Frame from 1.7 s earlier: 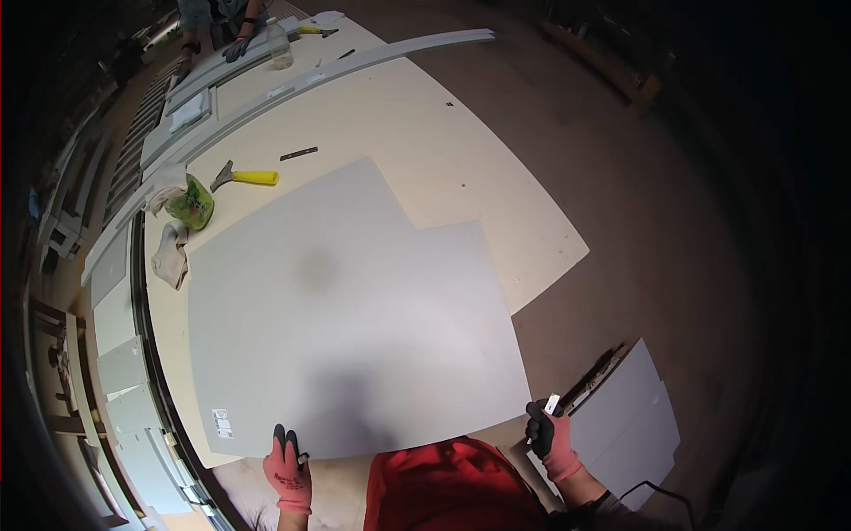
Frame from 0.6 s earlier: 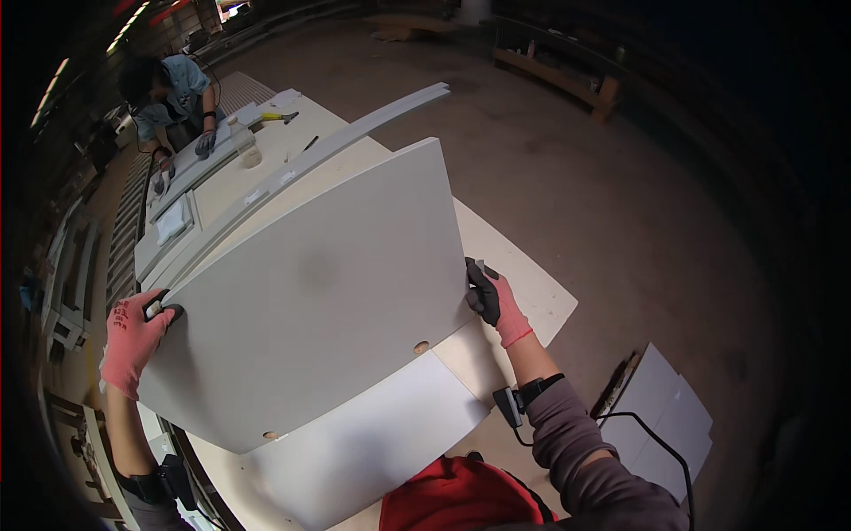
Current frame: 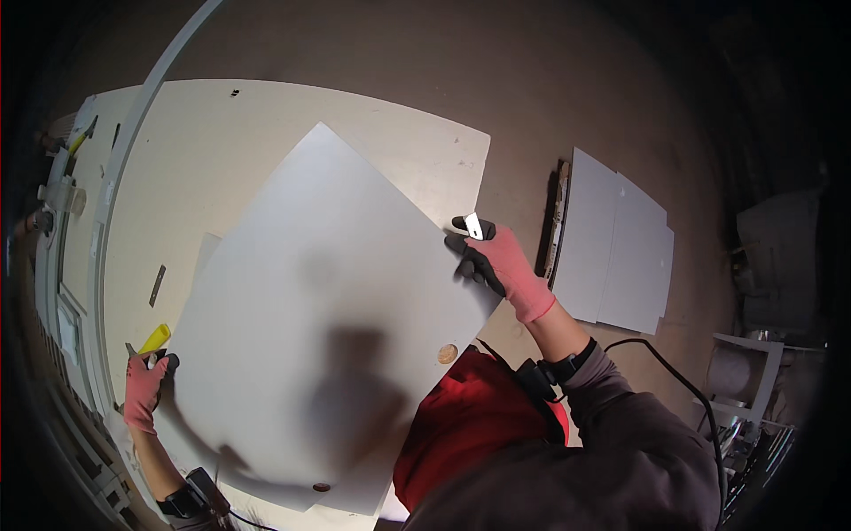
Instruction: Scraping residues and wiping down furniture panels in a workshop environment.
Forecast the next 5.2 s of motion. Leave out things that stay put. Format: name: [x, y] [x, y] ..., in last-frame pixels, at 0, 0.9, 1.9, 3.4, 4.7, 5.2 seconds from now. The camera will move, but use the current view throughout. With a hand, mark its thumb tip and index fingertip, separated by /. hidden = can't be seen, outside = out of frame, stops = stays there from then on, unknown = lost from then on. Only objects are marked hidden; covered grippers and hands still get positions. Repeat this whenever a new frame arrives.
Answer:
grey panel with two round hinge holes: [319, 332] [391, 292] [402, 279] [399, 283] [398, 277] [392, 285]
white marker stick: [150, 360] [460, 307] [453, 313] [454, 316] [454, 314] [453, 307]
flat metal blade: [473, 228] [506, 282] [501, 284] [499, 283] [498, 283] [522, 261]
left hand: [166, 358]/[155, 353] [468, 314]/[460, 299] [468, 312]/[457, 301] [467, 317]/[459, 304] [469, 313]/[459, 303] [455, 308]/[459, 300]
right hand: [466, 236]/[459, 226] [515, 291]/[500, 289] [515, 290]/[502, 282] [513, 295]/[504, 280] [507, 297]/[503, 277] [526, 280]/[520, 261]

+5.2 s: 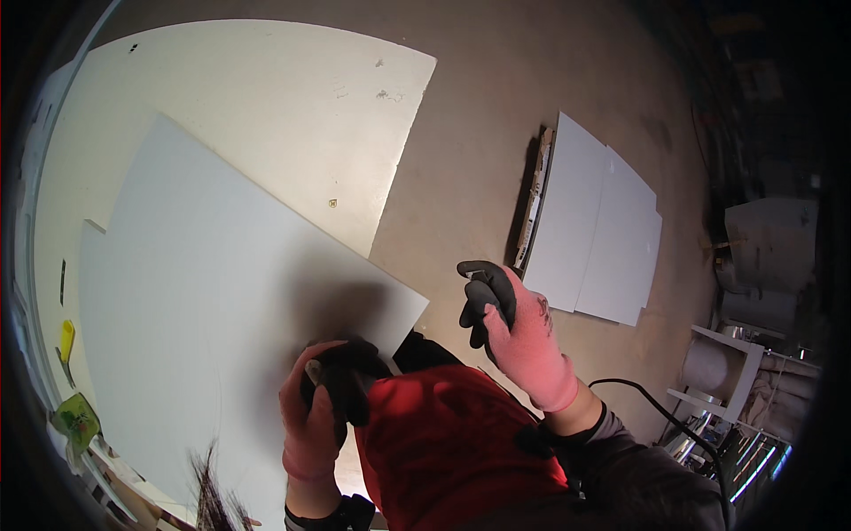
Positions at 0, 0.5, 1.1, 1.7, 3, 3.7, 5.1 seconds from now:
grey panel with two round hinge holes: [226, 319] [216, 379] [220, 373] [161, 453] [186, 404] [184, 425] [570, 435]
white marker stick: [316, 373] hidden hidden [286, 526] hidden hidden hidden
flat metal blade: [472, 275] [455, 295] [434, 319] hidden hidden [34, 190] [34, 190]
left hand: [322, 375]/[342, 350] [294, 431]/[331, 401] [299, 429]/[338, 399] [235, 482]/[262, 442] [168, 512]/[169, 510] [174, 523]/[176, 517] outside
right hand: [477, 311]/[468, 276] [456, 356]/[452, 322] [453, 347]/[441, 310] [383, 471]/[339, 433] [39, 206]/[29, 187] [345, 273]/[351, 251] [631, 402]/[618, 400]

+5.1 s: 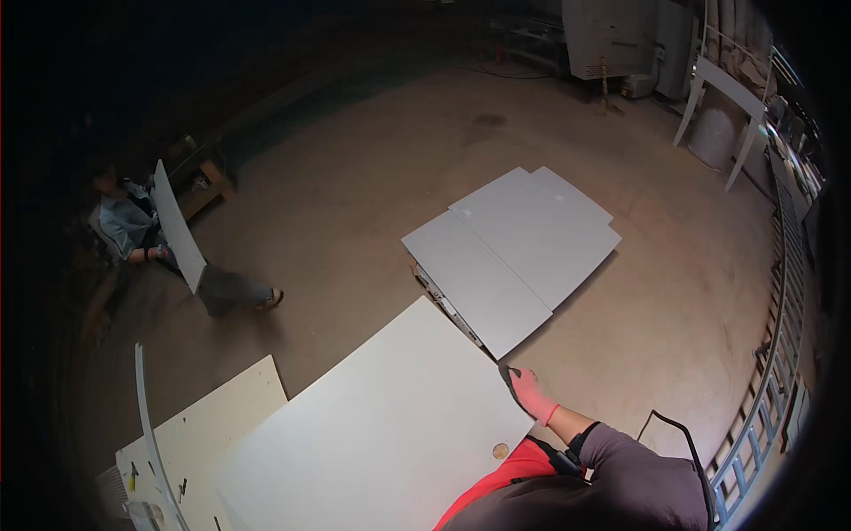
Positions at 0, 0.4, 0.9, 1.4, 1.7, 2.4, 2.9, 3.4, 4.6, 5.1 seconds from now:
grey panel with two round hinge holes: [372, 445] [475, 394] [507, 388] [450, 331] [440, 306] [453, 262] [451, 251] [458, 254] [446, 256] [446, 256]
left hand: [265, 518]/[278, 521] [341, 436]/[339, 439] [394, 370]/[395, 372] [348, 283]/[356, 286] [347, 255]/[349, 260] [380, 221]/[374, 232] [402, 215]/[395, 219] [411, 215]/[405, 220] [361, 224]/[367, 228] [389, 211]/[396, 214]
right hand: [508, 373]/[511, 377] [606, 352]/[607, 362] [613, 381]/[624, 392] [559, 348]/[571, 363] [547, 332]/[554, 345] [540, 288]/[547, 304] [504, 291]/[501, 301] [480, 298]/[485, 303] [451, 277]/[449, 284] [442, 294]/[439, 296]

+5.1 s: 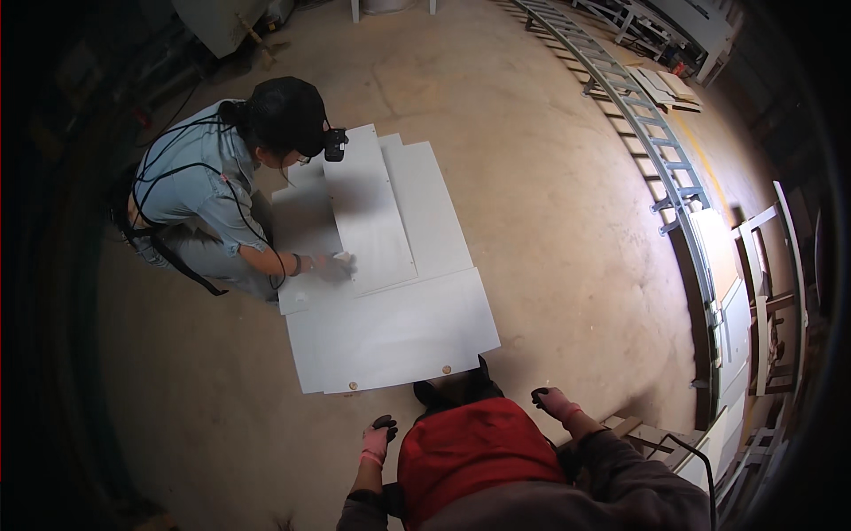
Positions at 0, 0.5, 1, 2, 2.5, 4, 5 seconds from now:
grey square panel with label: hidden hidden [677, 487] [677, 487] [674, 487] [646, 487] [646, 487]
yellow-handled scraper: hidden hidden hidden [657, 523] [657, 523] [637, 513] [627, 498]
off-white wiping rag: hidden hidden [697, 472] [697, 472] [697, 472] [682, 479] [649, 478]
left hand: [388, 428]/[389, 417] [376, 443]/[378, 437] [475, 414]/[474, 410] [686, 317]/[682, 316] [714, 476]/[717, 474] [712, 476]/[712, 481] [675, 503]/[669, 510]
right hand: [535, 394]/[529, 396] [539, 387]/[536, 387] [606, 395]/[600, 396] [714, 424]/[710, 424] [695, 512]/[693, 517] [680, 514]/[671, 522] [664, 513]/[652, 523]

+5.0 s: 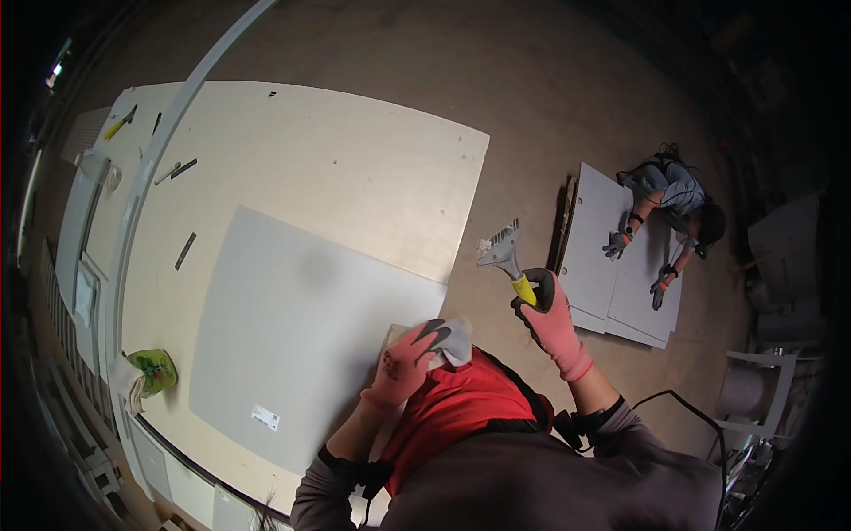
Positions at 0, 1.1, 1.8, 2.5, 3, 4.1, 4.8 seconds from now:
yellow-handled scraper: [521, 283] [486, 313] [463, 293] [457, 284] [462, 289] [461, 296] [424, 271]
off-white wiping rag: [439, 342] [214, 294] [214, 296] [218, 299] [217, 300] [226, 300] [230, 298]
left hand: [424, 351]/[427, 329] [222, 291]/[204, 286] stops
right hand: [519, 305]/[524, 273] [482, 331]/[470, 309] [459, 306]/[441, 286] [450, 296]/[432, 278] [455, 301]/[437, 281] [441, 308]/[424, 290] [399, 283]/[385, 267]

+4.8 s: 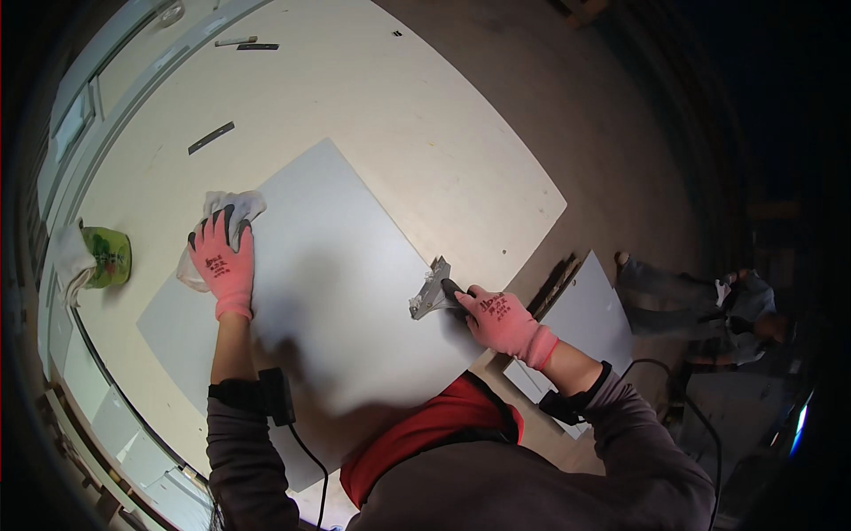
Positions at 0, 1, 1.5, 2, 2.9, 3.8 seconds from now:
yellow-handled scraper: [460, 300] [417, 240] [398, 216] [369, 175] [367, 155] [369, 154]
right hand: [472, 318]/[459, 293] [430, 257]/[415, 235] [410, 232]/[399, 213] [380, 185]/[368, 171] [380, 160]/[361, 150] [389, 165]/[370, 145]

